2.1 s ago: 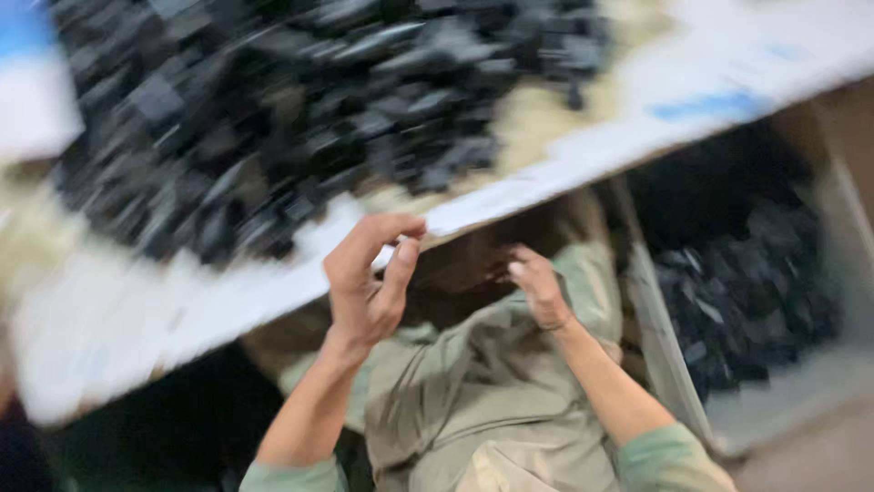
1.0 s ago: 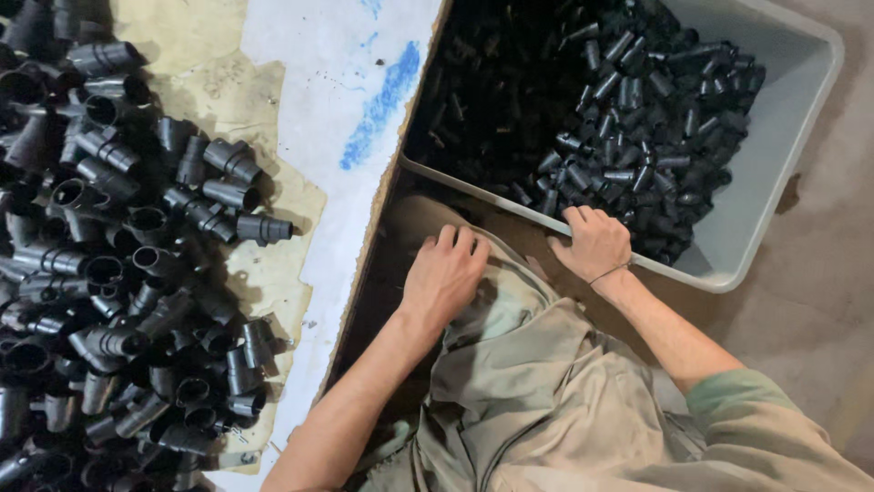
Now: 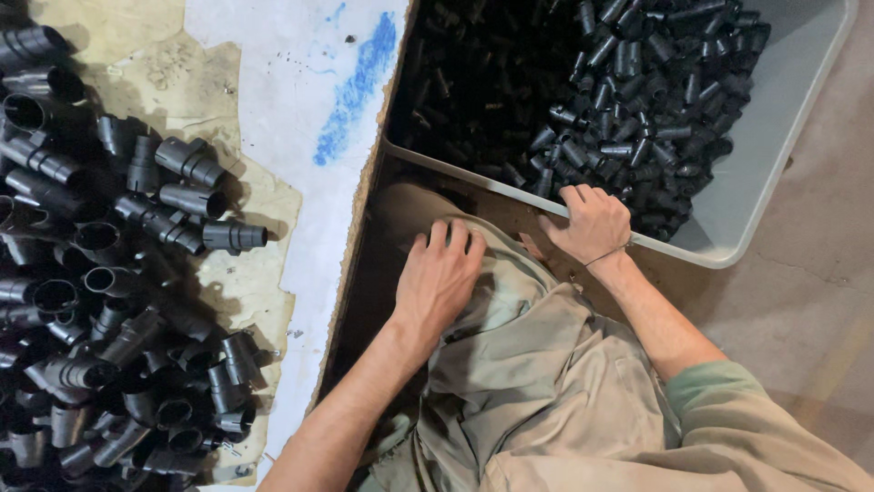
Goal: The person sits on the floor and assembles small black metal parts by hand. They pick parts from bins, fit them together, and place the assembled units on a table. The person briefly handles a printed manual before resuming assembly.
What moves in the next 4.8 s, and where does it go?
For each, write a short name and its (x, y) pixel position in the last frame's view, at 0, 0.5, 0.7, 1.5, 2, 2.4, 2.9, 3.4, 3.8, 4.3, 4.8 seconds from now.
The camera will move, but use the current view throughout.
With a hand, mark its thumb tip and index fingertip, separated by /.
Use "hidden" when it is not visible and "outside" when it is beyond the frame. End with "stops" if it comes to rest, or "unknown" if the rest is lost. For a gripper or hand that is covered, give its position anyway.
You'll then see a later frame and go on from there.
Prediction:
gray plastic bin: (615, 109) (616, 118) (610, 134) stops
small pale scrap: hidden hidden hidden hidden (641, 139) (489, 262) hidden hidden hidden hidden hidden
small black fitting: hidden hidden hidden hidden hidden hidden hidden (631, 216) (631, 216) (637, 221) (607, 214)
left hand: (466, 261)/(469, 232) (466, 260)/(469, 234) (467, 263)/(471, 237) (466, 264)/(470, 235) (500, 273)/(506, 219) (486, 255)/(501, 224) (457, 262)/(458, 239) stops
right hand: (542, 217)/(563, 198) (538, 218)/(559, 200) (518, 205)/(523, 175) (669, 148)/(677, 122) (644, 147)/(654, 132) (466, 280)/(463, 239) (621, 159)/(640, 128) (611, 209)/(621, 190) (614, 208)/(625, 200) (618, 205)/(631, 216) (588, 198)/(595, 199)

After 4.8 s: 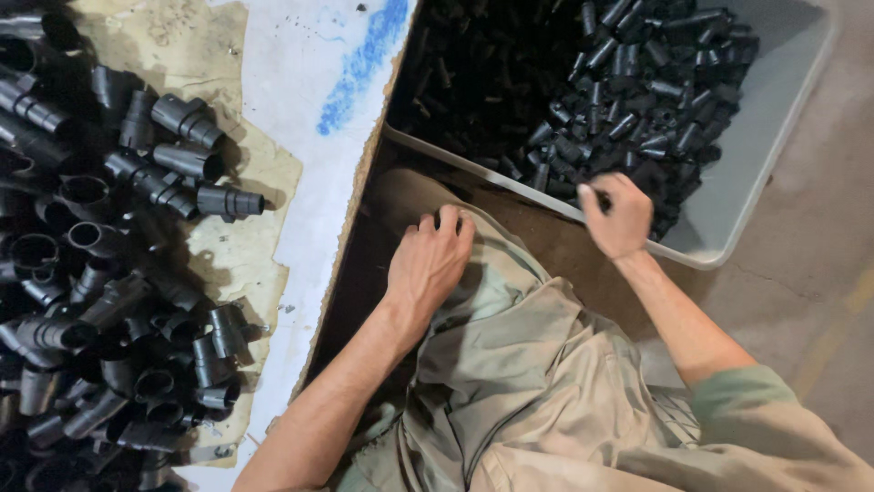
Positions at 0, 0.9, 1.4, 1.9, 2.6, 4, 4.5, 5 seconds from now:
handful of black fittings: hidden hidden (587, 135) (612, 136) (617, 125) (569, 119) (617, 107) hidden
right hand: (582, 184)/(589, 185) (495, 112)/(501, 69) (572, 135)/(580, 115) (595, 112)/(594, 97) (639, 81)/(596, 88) (544, 126)/(543, 92) (597, 111)/(642, 50) (575, 121)/(587, 96)

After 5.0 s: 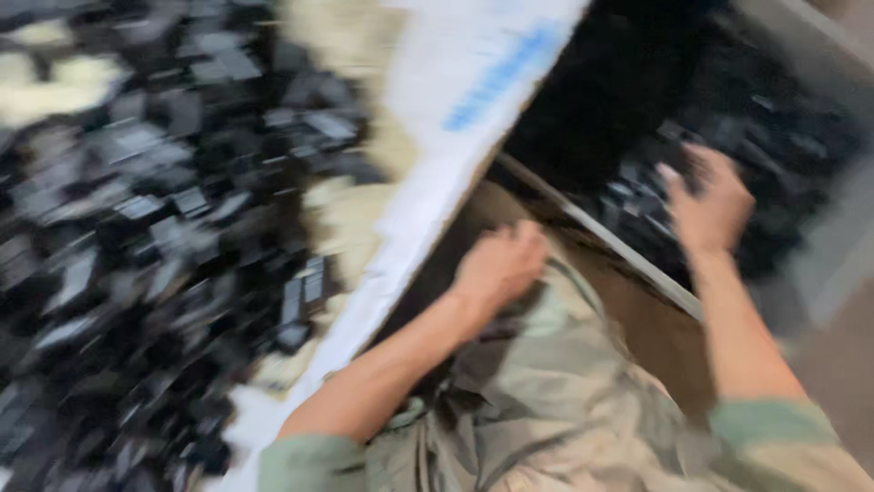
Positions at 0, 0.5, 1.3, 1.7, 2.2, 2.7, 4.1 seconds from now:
left hand: (527, 258)/(527, 244) (550, 243)/(544, 237) outside outside outside outside outside
right hand: (666, 169)/(684, 148) (585, 181)/(592, 176) (436, 252)/(439, 238) (304, 474)/(285, 478) (362, 458)/(332, 445) (382, 386)/(377, 337) outside

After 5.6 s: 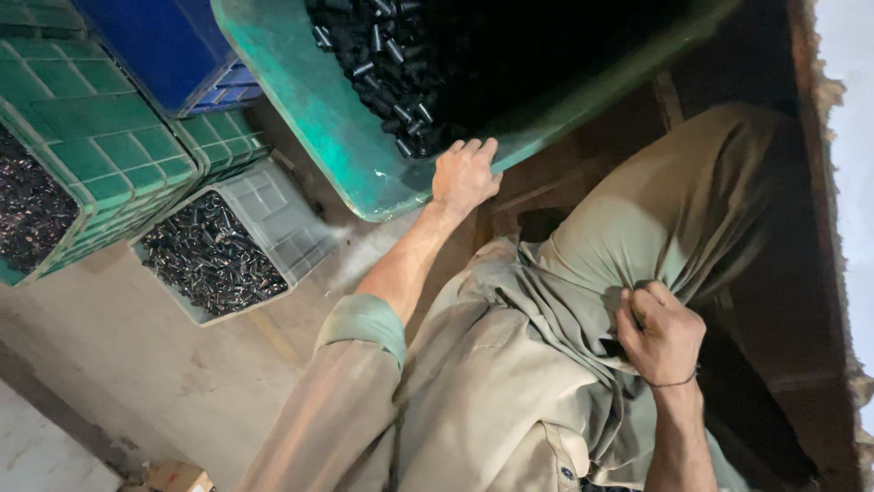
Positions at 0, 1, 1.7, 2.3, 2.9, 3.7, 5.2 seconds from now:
green plastic bin: (451, 68) (453, 42) (479, 70) stops
left hand: (498, 176)/(489, 155) (500, 175)/(490, 153) (674, 198)/(663, 184) outside outside outside outside
right hand: (620, 293)/(639, 316) (612, 310)/(627, 315) outside outside outside outside outside

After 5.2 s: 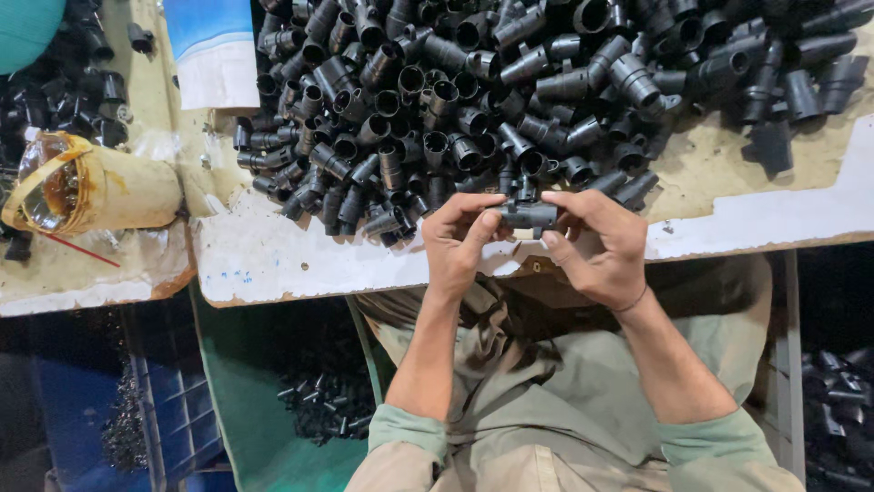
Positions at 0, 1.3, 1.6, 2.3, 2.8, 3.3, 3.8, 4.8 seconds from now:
black tubular fitting: (605, 184) (605, 184) (609, 192) (566, 212) (401, 260) hidden hidden hidden
black insert with pale center: (635, 189) (635, 189) (638, 194) (619, 214) (628, 219) (626, 221) (596, 222) hidden
black tubular sleeve: hidden hidden hidden hidden hidden hidden (533, 203) (625, 224)
left hand: (498, 212)/(500, 196) (587, 215)/(590, 195) (599, 219)/(592, 183) (558, 232)/(546, 198) (386, 289)/(385, 236) (552, 207)/(536, 177) (542, 217)/(512, 191) (517, 199)/(509, 178)
right hand: (546, 231)/(550, 197) (659, 217)/(659, 211) (647, 220)/(637, 184) (601, 221)/(632, 197) (607, 225)/(641, 205) (608, 223)/(642, 210) (581, 230)/(604, 207) (601, 228)/(629, 202)

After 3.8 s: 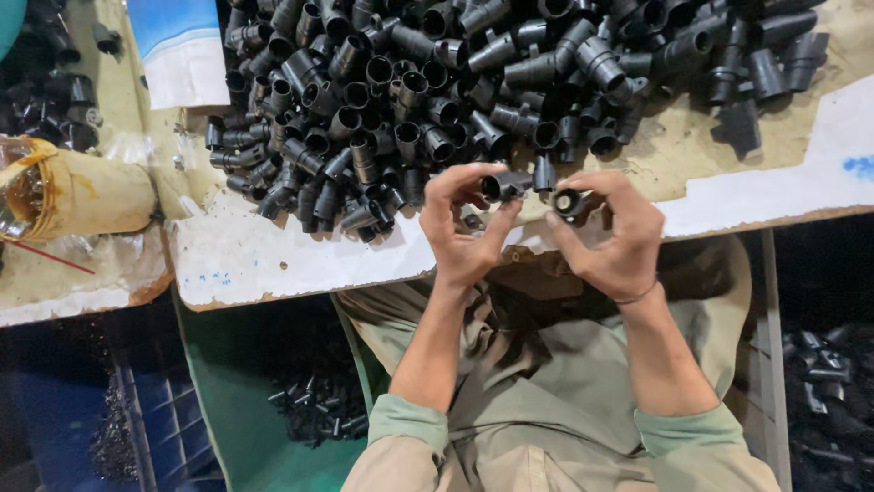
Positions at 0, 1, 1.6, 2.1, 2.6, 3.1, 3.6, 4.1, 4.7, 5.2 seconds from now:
black tubular sleeve: (504, 186) (596, 204) (601, 199) (597, 197) hidden hidden hidden hidden hidden hidden
black tubular sleeve: hidden hidden hidden hidden (490, 158) (481, 170) (517, 189) (539, 194) (566, 190) (589, 188)
left hand: (514, 200)/(481, 174) (488, 183)/(478, 162) (549, 180)/(548, 142) (536, 171)/(533, 160) (476, 180)/(469, 176) (467, 190)/(457, 183) (510, 202)/(474, 179) (536, 208)/(517, 179) (535, 207)/(501, 173) (519, 178)/(488, 168)
right hand: (554, 212)/(575, 188) (574, 209)/(599, 181) (575, 210)/(600, 188) (573, 210)/(601, 191) (861, 278)/outside (544, 195)/(519, 169) (548, 205)/(549, 171) (558, 205)/(566, 173) (571, 211)/(582, 178) (590, 208)/(602, 178)

